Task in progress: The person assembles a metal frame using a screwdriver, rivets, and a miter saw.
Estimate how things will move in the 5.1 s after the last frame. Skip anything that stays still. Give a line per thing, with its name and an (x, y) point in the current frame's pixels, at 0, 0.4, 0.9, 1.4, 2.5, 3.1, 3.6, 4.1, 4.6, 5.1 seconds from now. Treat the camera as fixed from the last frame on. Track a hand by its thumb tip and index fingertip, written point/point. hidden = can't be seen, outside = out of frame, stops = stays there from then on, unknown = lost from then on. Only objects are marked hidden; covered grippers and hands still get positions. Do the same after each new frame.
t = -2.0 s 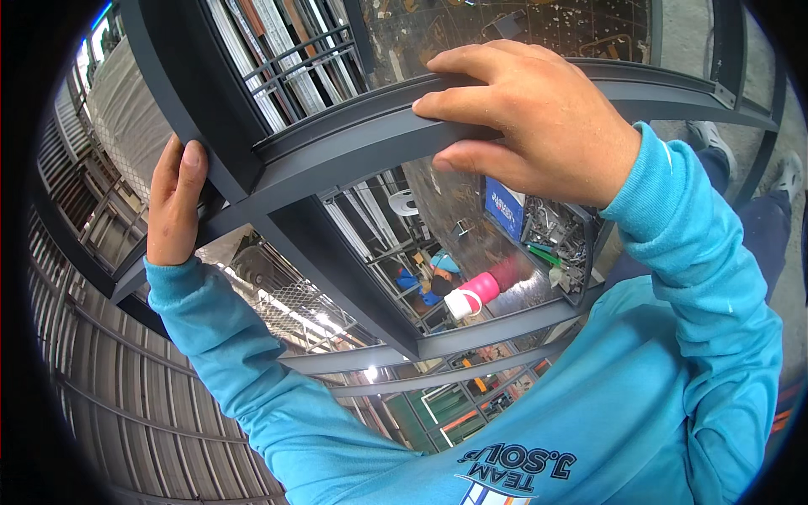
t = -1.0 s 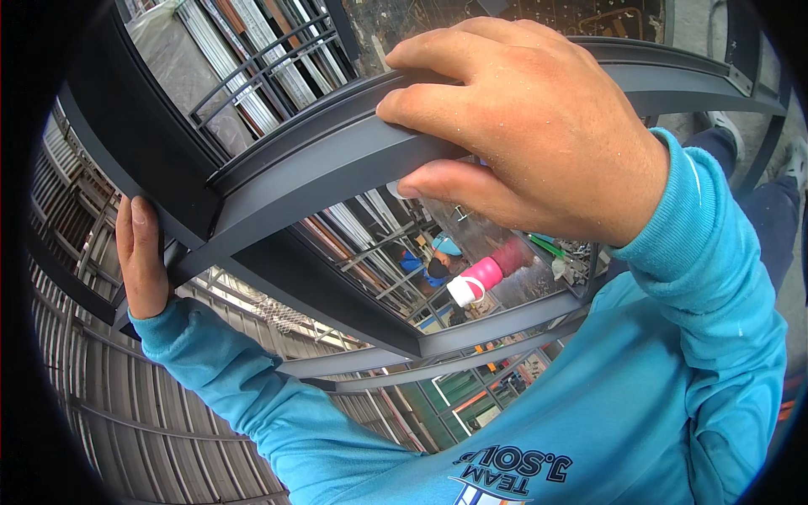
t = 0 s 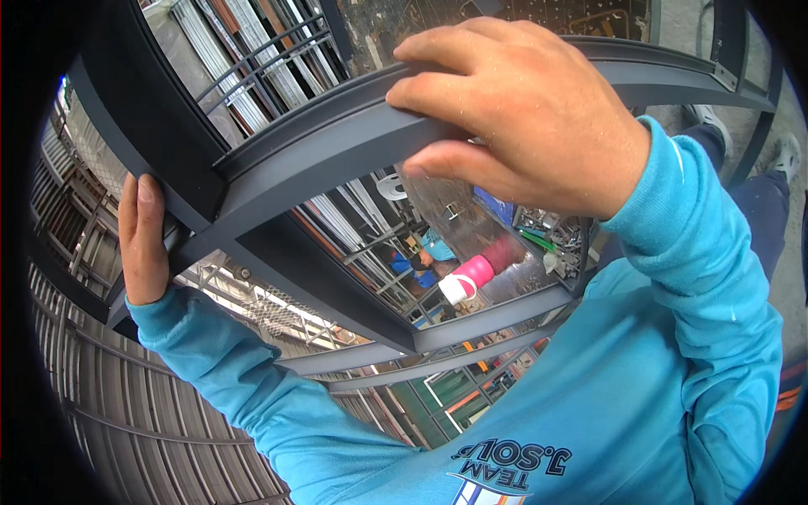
left hand: (140, 184)/(150, 159) (137, 176)/(148, 153) (153, 156)/(171, 139) (159, 166)/(183, 141) (136, 165)/(147, 145) (131, 159)/(157, 156) (136, 170)/(161, 160) (209, 152)/(190, 140) (258, 162)/(239, 144) (295, 143)/(241, 123)
right hand: (438, 158)/(417, 96) (417, 149)/(434, 98) (438, 153)/(415, 86) (445, 160)/(419, 88) (752, 133)/(752, 107) unknown

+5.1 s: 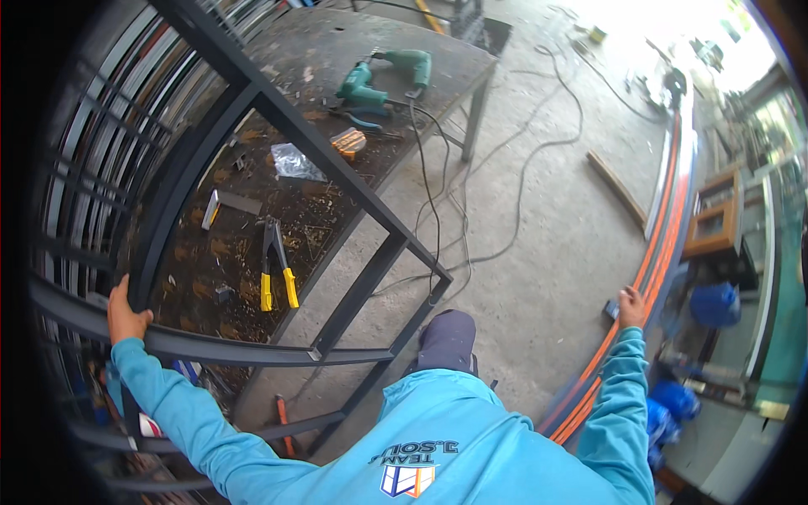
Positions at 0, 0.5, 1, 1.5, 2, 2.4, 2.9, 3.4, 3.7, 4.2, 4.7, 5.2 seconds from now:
black and yellow screwdriver: hidden (314, 141) (314, 141) (304, 141) (333, 41) (322, 34) (318, 39) (315, 51) (312, 51) (312, 43) (313, 44) (319, 48)
left hand: (144, 314)/(123, 275) (193, 282)/(178, 292) (314, 218)/(313, 225) (286, 137)/(272, 157) (263, 102)/(253, 121) (258, 105)/(252, 121) (258, 107)/(254, 123) (281, 95)/(274, 117) (274, 75)/(275, 82) (274, 75)/(268, 78) (271, 80)/(268, 86) (268, 78)/(265, 88)
right hand: (622, 292)/(627, 287) (495, 224)/(492, 216) (376, 134)/(372, 134) (315, 157)/(310, 144) (361, 29)/(342, 37) (350, 24)/(331, 27) (346, 28)/(328, 32) (326, 25)/(322, 52) (339, 27)/(313, 40) (341, 25)/(310, 22) (346, 31)/(316, 24) (353, 31)/(336, 44)

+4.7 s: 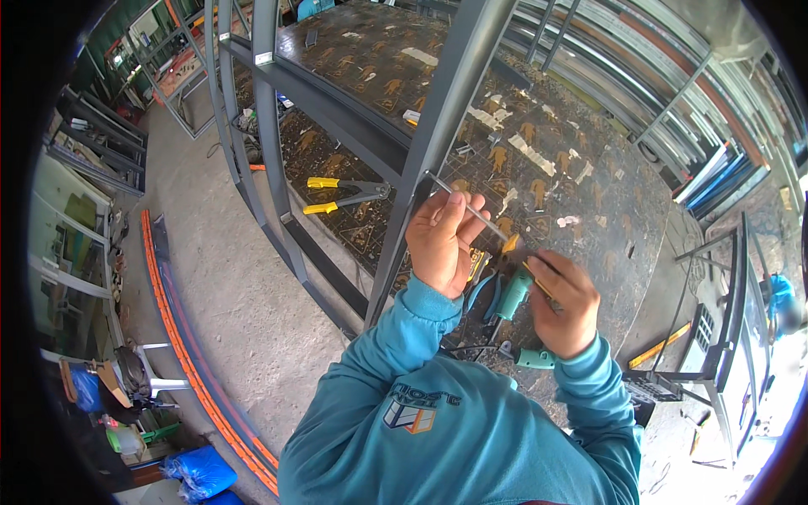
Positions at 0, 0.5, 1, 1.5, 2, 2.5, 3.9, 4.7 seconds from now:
right hand: (540, 287)/(545, 246) (536, 297)/(527, 273) (535, 297)/(537, 272) (562, 276)/(552, 248) (538, 287)/(545, 254) (549, 287)/(546, 259) (568, 279)/(535, 261) (549, 295)/(554, 260)

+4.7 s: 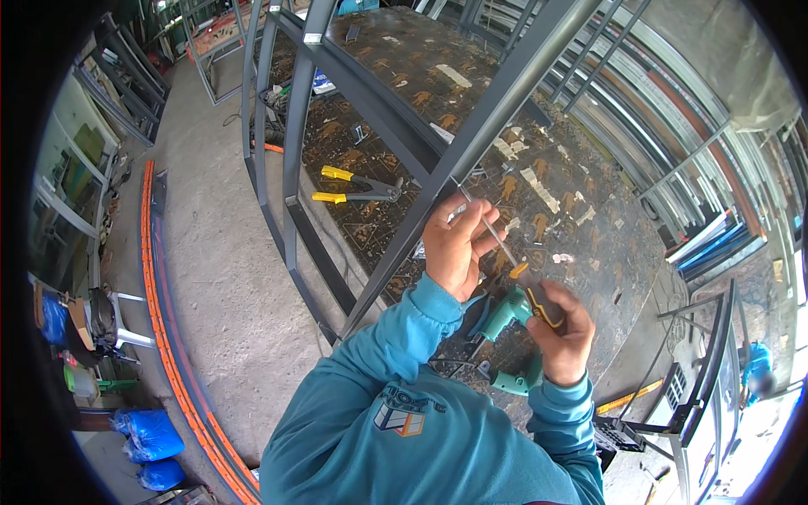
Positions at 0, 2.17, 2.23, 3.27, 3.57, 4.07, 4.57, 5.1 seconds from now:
black and yellow screwdriver: (520, 271) (488, 294) (485, 288) (490, 270) (484, 272) (515, 287) (538, 291) (553, 298)
left hand: (473, 202)/(475, 203) (427, 222)/(436, 210) (426, 210)/(435, 198) (408, 204)/(407, 211) (400, 139)/(415, 141) (416, 132)/(433, 144) (436, 135)/(445, 153) (452, 141)/(453, 161)
right hand: (543, 315)/(552, 283) (505, 341)/(515, 313) (500, 336)/(510, 308) (503, 316)/(503, 288) (505, 319)/(511, 279) (514, 334)/(536, 297) (528, 333)/(558, 298) (532, 335)/(565, 315)

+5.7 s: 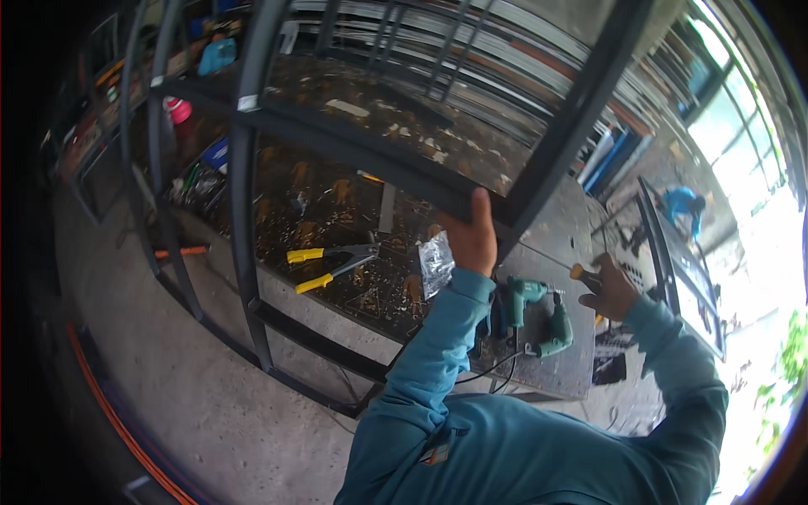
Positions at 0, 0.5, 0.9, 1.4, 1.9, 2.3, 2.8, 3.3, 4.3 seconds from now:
black and yellow screwdriver: (576, 271) (565, 275) (561, 279) (564, 267) (567, 272) (573, 268) (572, 269) (575, 270) (580, 262)
left hand: (479, 189)/(448, 194) (463, 188)/(437, 192) (456, 189)/(432, 190) (461, 186)/(438, 186) (467, 189)/(443, 189) (472, 188)/(448, 192) (473, 189)/(447, 190) (479, 188)/(456, 197) (488, 186)/(467, 195)
right hand: (587, 298)/(594, 272) (583, 308)/(584, 275) (578, 313)/(580, 285) (583, 294)/(587, 259) (581, 297)/(585, 266) (584, 293)/(592, 267) (583, 302)/(591, 271) (586, 301)/(590, 271) (589, 291)/(597, 265)

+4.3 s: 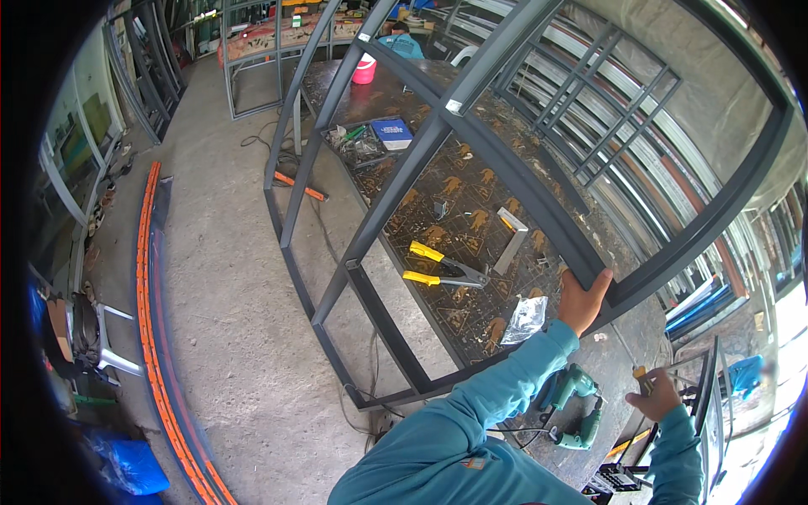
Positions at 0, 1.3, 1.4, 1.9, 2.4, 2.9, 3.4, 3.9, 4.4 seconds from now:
black and yellow screwdriver: (639, 372) (638, 372) (638, 373) (634, 375) (633, 376) (626, 380) (630, 369) (625, 375) (665, 364)
left hand: (607, 271)/(585, 273) (604, 270)/(582, 271) (603, 270)/(581, 270) (600, 277)/(580, 273) (598, 275)/(577, 276) (586, 276)/(572, 265) (568, 265)/(566, 266) (566, 257)/(568, 260) (555, 253)/(559, 255)
right hand: (634, 400)/(651, 382) (629, 406)/(649, 384) (629, 407)/(647, 383) (630, 406)/(645, 382) (627, 405)/(643, 382) (625, 409)/(642, 390) (638, 399)/(652, 381) (628, 404)/(639, 391) (667, 403)/(675, 383)

